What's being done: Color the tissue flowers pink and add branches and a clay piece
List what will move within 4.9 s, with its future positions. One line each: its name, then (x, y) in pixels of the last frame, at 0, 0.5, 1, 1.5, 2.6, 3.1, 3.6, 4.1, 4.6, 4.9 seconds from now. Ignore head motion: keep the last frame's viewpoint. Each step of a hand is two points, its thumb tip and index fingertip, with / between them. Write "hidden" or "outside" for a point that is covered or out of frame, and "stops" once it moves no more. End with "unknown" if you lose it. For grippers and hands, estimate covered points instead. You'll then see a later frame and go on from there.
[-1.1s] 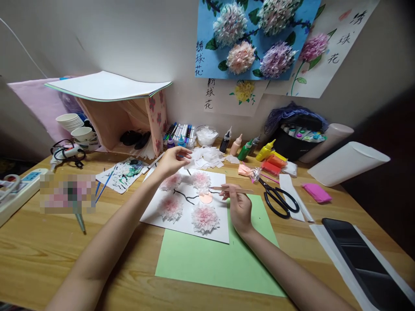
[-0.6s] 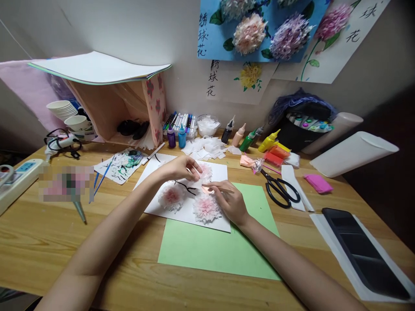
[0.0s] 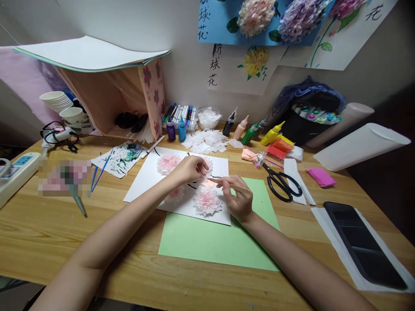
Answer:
left hand: (200, 177)/(207, 172) (200, 174)/(204, 169) (198, 179)/(199, 174) (193, 176)/(197, 177) (200, 174)/(203, 169) (201, 175)/(205, 170) (193, 178)/(197, 177) stops

